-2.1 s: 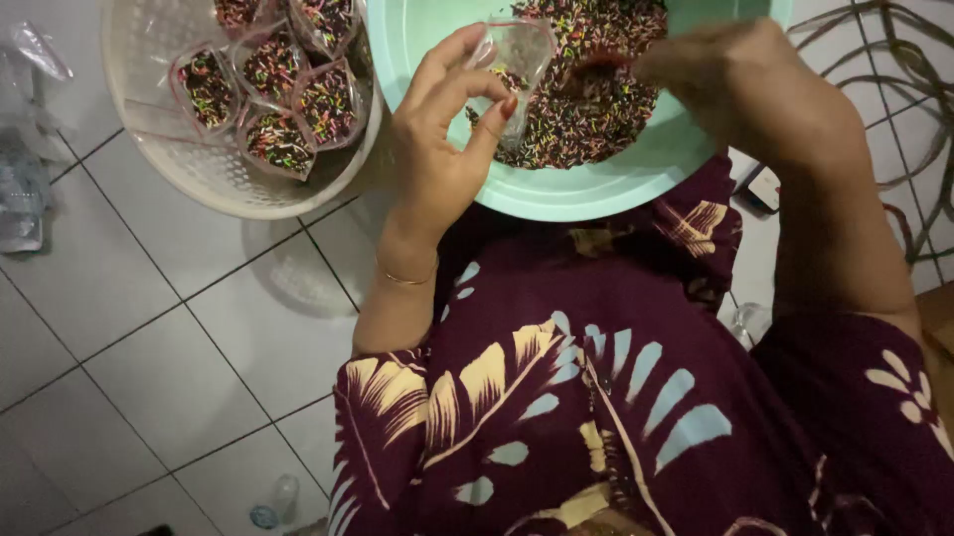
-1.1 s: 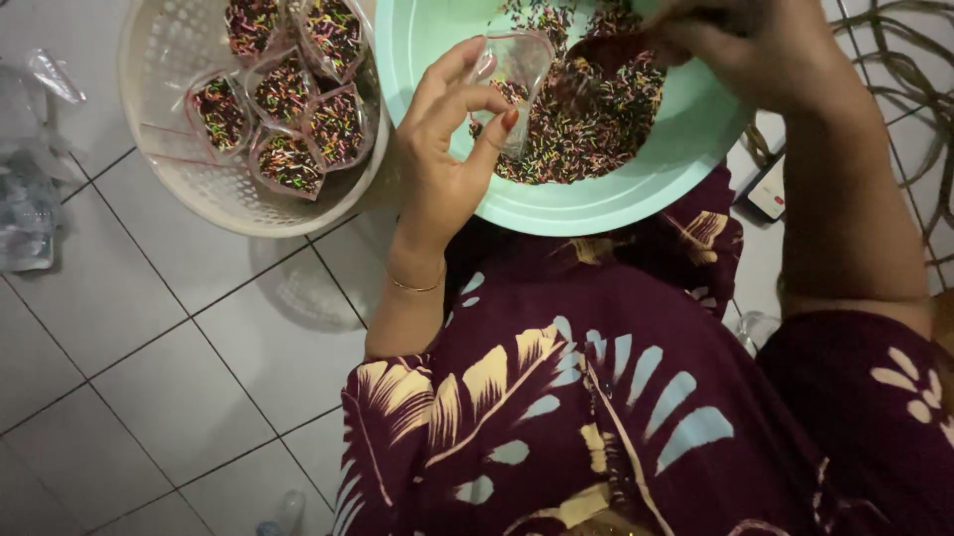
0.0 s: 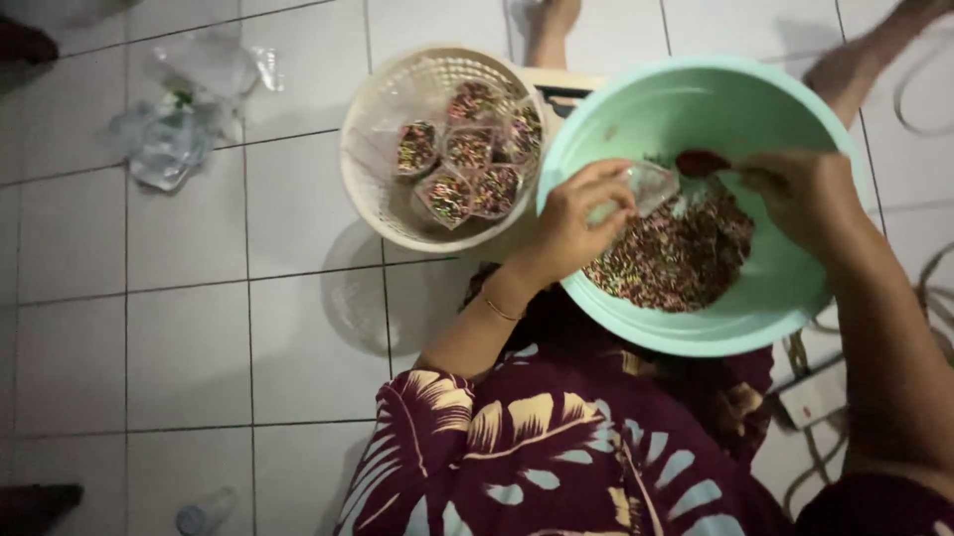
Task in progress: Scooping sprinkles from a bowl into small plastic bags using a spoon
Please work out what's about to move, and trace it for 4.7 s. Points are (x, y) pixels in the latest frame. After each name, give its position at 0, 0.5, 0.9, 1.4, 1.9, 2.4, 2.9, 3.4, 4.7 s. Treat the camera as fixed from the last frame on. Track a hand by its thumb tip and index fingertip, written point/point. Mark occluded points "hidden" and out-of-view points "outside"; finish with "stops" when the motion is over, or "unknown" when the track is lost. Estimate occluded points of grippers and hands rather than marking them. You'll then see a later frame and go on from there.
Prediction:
dark red plastic spoon: (718, 164) (728, 224) (755, 177) (733, 140) (689, 200) (709, 179) (704, 167) (700, 155) (725, 169)
right hand: (747, 177)/(737, 161) (775, 212)/(760, 204) (815, 179)/(798, 164) (756, 152)/(750, 134) (720, 194)/(700, 191) (754, 164)/(738, 158) unknown

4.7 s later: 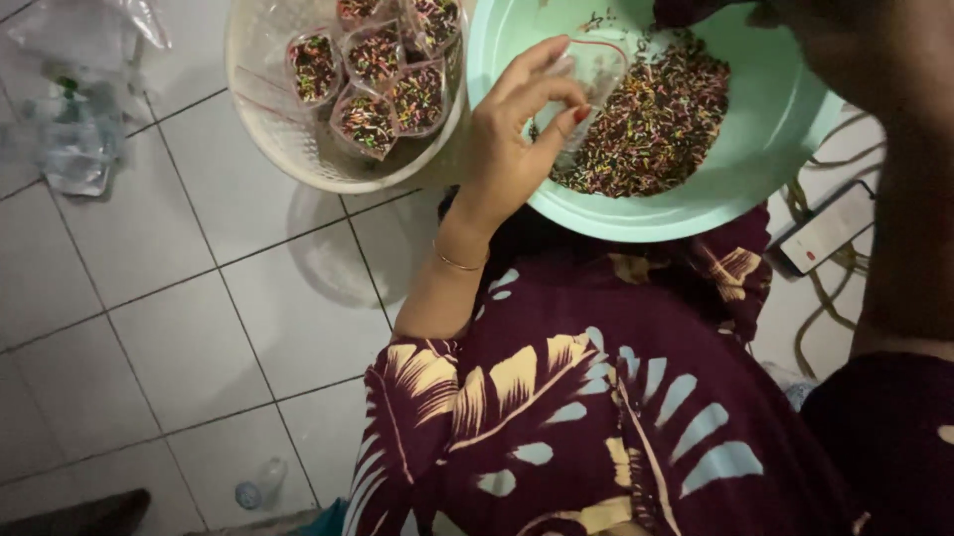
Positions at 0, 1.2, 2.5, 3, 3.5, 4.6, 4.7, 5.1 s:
dark red plastic spoon: (689, 7) hidden hidden (702, 78) hidden (702, 91) (699, 88) (630, 46)
small clear zip bag: (583, 85) (591, 71) (578, 104) (584, 89) (579, 101) (571, 93) stops
right hand: (770, 13)/(758, 10) (772, 83)/(754, 68) unknown

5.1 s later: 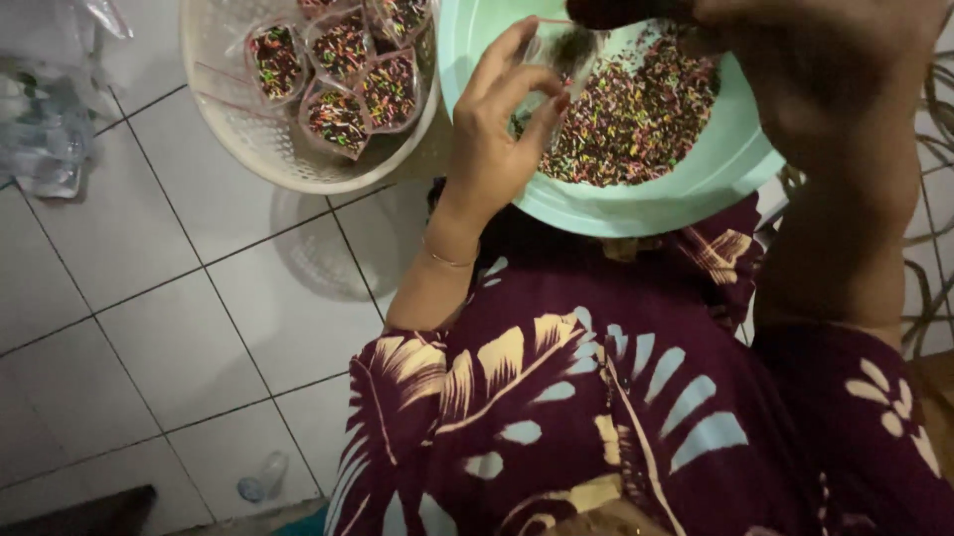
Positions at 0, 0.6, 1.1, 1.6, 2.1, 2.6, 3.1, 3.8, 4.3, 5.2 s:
dark red plastic spoon: (626, 7) (656, 38) (679, 65) (647, 2) (645, 12) (699, 47) outside (698, 10) (687, 21) (684, 64)
right hand: (700, 12)/(709, 16) (696, 43)/(682, 34) (735, 55)/(705, 40) (727, 15)/(702, 7) (676, 17)/(669, 16) (754, 35)/(731, 23) outside/(729, 8) (739, 19)/(716, 10) (732, 30)/(711, 10) (722, 59)/(694, 44)

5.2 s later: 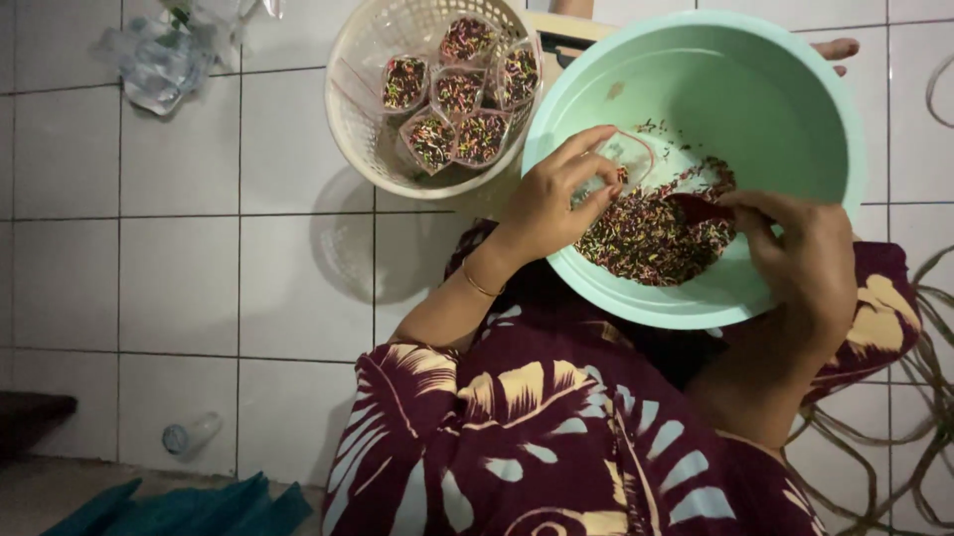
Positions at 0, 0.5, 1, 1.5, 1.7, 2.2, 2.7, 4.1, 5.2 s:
dark red plastic spoon: (713, 210) (714, 209) (720, 202) (718, 202) (718, 202) (720, 200) (717, 203) hidden (751, 159)

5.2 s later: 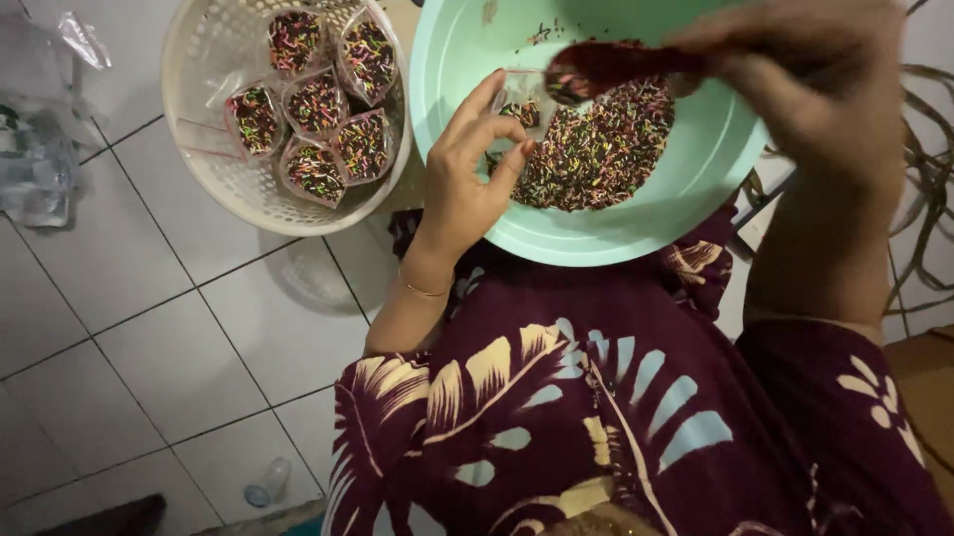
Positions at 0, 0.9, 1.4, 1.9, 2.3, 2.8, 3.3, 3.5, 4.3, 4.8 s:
dark red plastic spoon: (641, 63) (594, 114) (698, 71) (666, 38) (693, 78) (638, 81) (654, 116) (693, 88) (651, 36) (665, 50)
small clear zip bag: (522, 104) (517, 75) (549, 77) (550, 73) (570, 66) (593, 60) (577, 59) (575, 63) (567, 63) (585, 64)
left hand: (522, 144)/(524, 145) (517, 113)/(517, 108) (548, 118)/(547, 118) (547, 72)/(538, 90) (533, 70)/(573, 28) (579, 87)/(579, 86) (562, 97)/(557, 95) (556, 103)/(558, 102) (542, 105)/(542, 100) (545, 99)/(546, 98)
right hand: (687, 58)/(671, 49) (625, 116)/(603, 104) (778, 71)/(745, 42) (719, 63)/(705, 65) (750, 100)/(722, 86) (662, 102)/(643, 92) (696, 109)/(673, 98) (770, 81)/(734, 58) (657, 84)/(597, 59) (709, 45)/(662, 39)

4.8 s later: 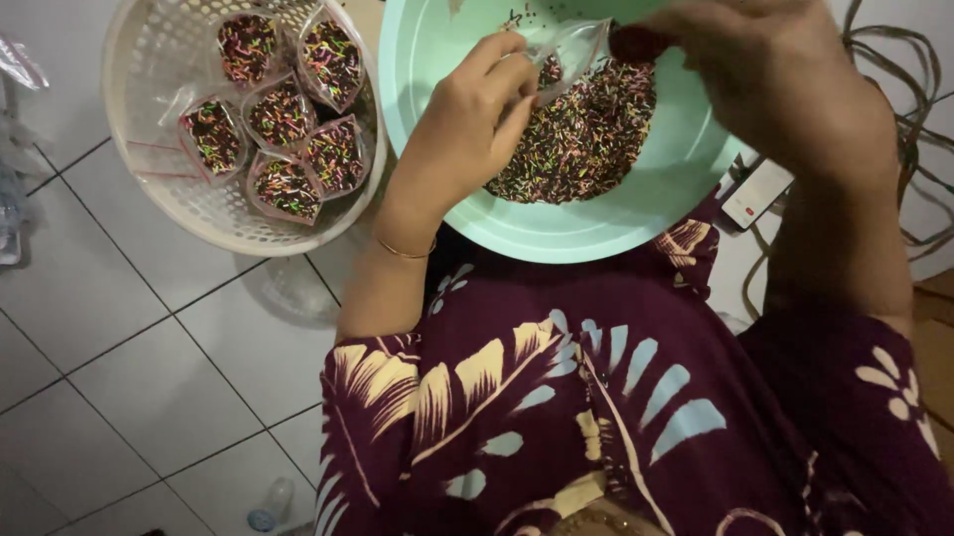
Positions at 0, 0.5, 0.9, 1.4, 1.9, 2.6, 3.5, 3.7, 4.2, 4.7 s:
dark red plastic spoon: (644, 42) (580, 97) (620, 115) (594, 30) (644, 16) (579, 128) (633, 116) (655, 74) (630, 36) (605, 89)
small clear zip bag: (563, 61) (546, 67) (545, 63) (549, 71) (549, 66) (555, 67) (543, 58) (542, 53) (549, 56) (553, 90)
left hand: (524, 99)/(526, 99) (526, 94)/(521, 97) (525, 94)/(525, 97) (521, 100)/(530, 90) (530, 85)/(534, 85) (526, 98)/(540, 99) (516, 88)/(532, 88) (508, 92)/(530, 84) (515, 95)/(536, 83) (507, 72)/(522, 66)
right hand: (688, 33)/(640, 31) (617, 105)/(592, 98) (660, 100)/(635, 89) (669, 52)/(649, 53) (691, 47)/(657, 37) (616, 150)/(593, 149) (686, 99)/(656, 89) (738, 52)/(712, 39) (688, 42)/(653, 45) (621, 70)/(615, 79)

